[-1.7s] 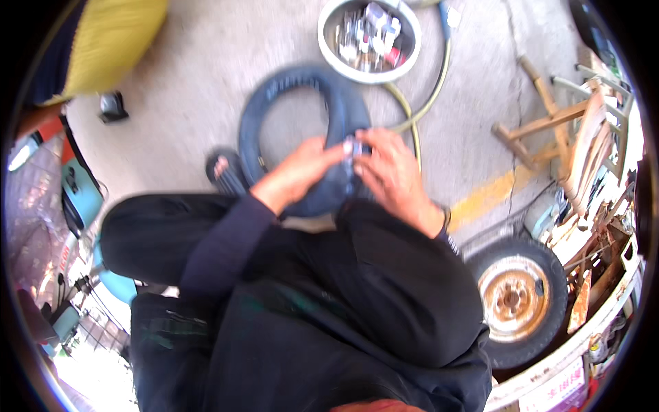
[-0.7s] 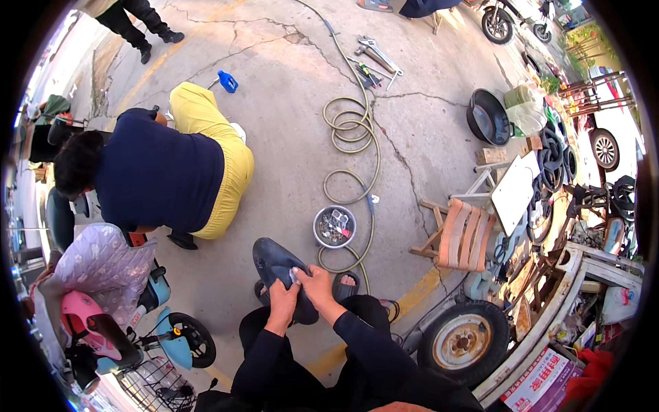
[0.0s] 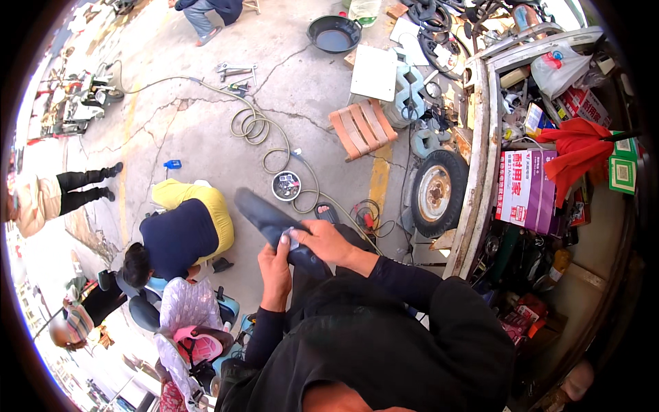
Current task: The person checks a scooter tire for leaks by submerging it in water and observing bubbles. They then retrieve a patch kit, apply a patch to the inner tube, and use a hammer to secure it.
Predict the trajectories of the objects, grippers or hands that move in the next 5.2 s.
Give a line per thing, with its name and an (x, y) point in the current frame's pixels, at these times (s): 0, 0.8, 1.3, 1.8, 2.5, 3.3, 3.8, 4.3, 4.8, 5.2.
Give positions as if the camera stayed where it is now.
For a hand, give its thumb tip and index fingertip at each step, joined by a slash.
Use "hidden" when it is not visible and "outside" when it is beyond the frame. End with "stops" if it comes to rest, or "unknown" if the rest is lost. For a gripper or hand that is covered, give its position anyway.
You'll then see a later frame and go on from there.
black rubber inner tube with patch: (278, 231) (203, 287) (182, 194) (209, 25) outside (271, 47) (244, 39) (221, 65) (223, 71) (220, 71)
black plastic basin: (335, 34) (335, 34) (335, 34) (335, 34) (335, 34) (335, 32) (327, 18) stops
pale wooden block: (352, 57) (352, 57) (352, 57) (352, 57) (352, 57) (352, 57) (372, 63) (324, 56) (275, 45) (275, 45)
left hand: (285, 237)/(290, 231) (253, 331)/(255, 319) (252, 269)/(260, 247) (239, 55)/(233, 51) (229, 3)/(234, 9) (271, 47)/(272, 50) (239, 41)/(239, 43) (214, 64)/(210, 65) (218, 71)/(216, 73) (219, 71)/(217, 72)
right hand: (295, 233)/(299, 235) (252, 352)/(257, 329) (265, 258)/(259, 249) (230, 14)/(234, 37) outside/(235, 4) (346, 55)/(349, 63) (368, 58)/(386, 60) (327, 65)/(334, 49) (256, 62)/(251, 60) (232, 78)/(235, 77)

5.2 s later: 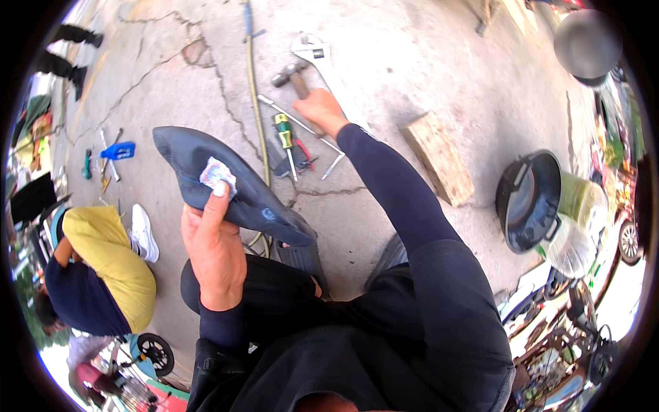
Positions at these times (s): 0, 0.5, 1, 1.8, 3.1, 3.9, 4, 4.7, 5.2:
black rubber inner tube with patch: (229, 185) (307, 182) (358, 181) (372, 162) stops
pale wooden block: (439, 159) (439, 159) (441, 151) (450, 179) stops
ball-peen hammer with wooden handle: (302, 93) (426, 219) (446, 221) (446, 221) (453, 237) (438, 194) (444, 188) (433, 193) (447, 185)
left hand: (220, 187)/(219, 169) (296, 184)/(295, 164) (369, 182)/(365, 168) (396, 170)/(387, 166) (406, 183)/(414, 161) (402, 186)/(414, 155) stops
right hand: (301, 106)/(311, 105) (432, 247)/(437, 237) (436, 177)/(465, 153) (403, 186)/(396, 194) (445, 234)/(449, 233) (431, 199)/(440, 199) stops

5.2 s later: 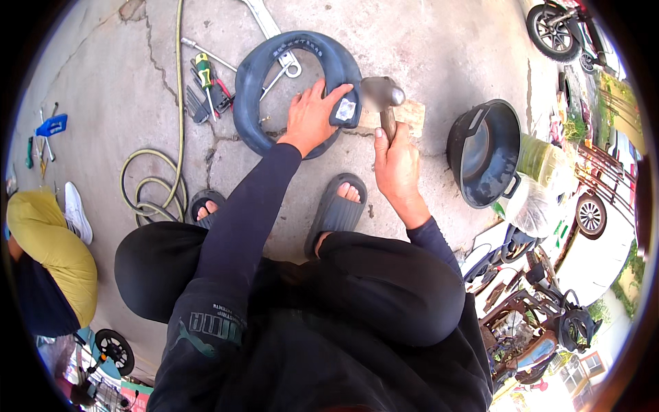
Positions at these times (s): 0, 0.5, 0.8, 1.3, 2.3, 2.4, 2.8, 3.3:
ball-peen hammer with wooden handle: (387, 118) (375, 116) (375, 110) (370, 114) (371, 110) (378, 127) (367, 132) (379, 135)
right hand: (372, 136)/(386, 137) (370, 129)/(383, 131) (369, 125)/(383, 128) (367, 123)/(382, 126) (366, 128)/(381, 130) (364, 136)/(378, 140) (365, 146)/(377, 142) (363, 148)/(375, 144)

